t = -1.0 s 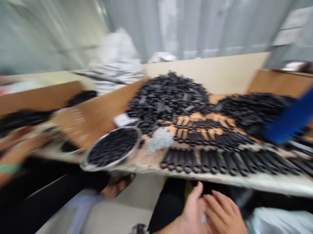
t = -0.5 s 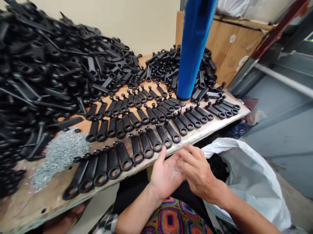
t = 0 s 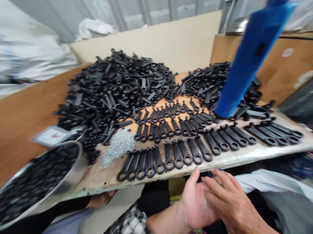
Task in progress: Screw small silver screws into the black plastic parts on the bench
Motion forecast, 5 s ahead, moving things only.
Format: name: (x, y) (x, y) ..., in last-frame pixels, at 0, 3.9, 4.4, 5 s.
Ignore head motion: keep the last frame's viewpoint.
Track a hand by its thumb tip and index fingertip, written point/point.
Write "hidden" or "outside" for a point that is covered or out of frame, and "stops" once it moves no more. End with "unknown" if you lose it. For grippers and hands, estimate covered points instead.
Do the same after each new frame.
small bunch of silver screws: (207, 204) hidden hidden (213, 193)
right hand: (212, 202)/(206, 196) (286, 123)/(276, 124) (267, 121)/(260, 121) (266, 133)/(256, 131)

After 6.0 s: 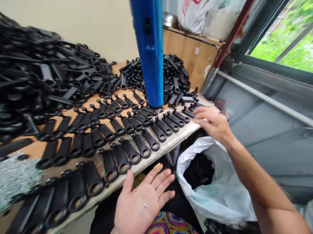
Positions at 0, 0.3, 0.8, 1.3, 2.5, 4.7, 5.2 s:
small bunch of silver screws: (144, 209) (153, 191) (158, 180) (156, 185) hidden hidden hidden
left hand: (133, 171)/(162, 164) (143, 161)/(170, 157) (152, 157)/(172, 154) (149, 159)/(171, 156) outside unknown
right hand: (196, 121)/(193, 123) (204, 96)/(203, 98) (199, 97)/(198, 99) (203, 102)/(202, 103) outside unknown

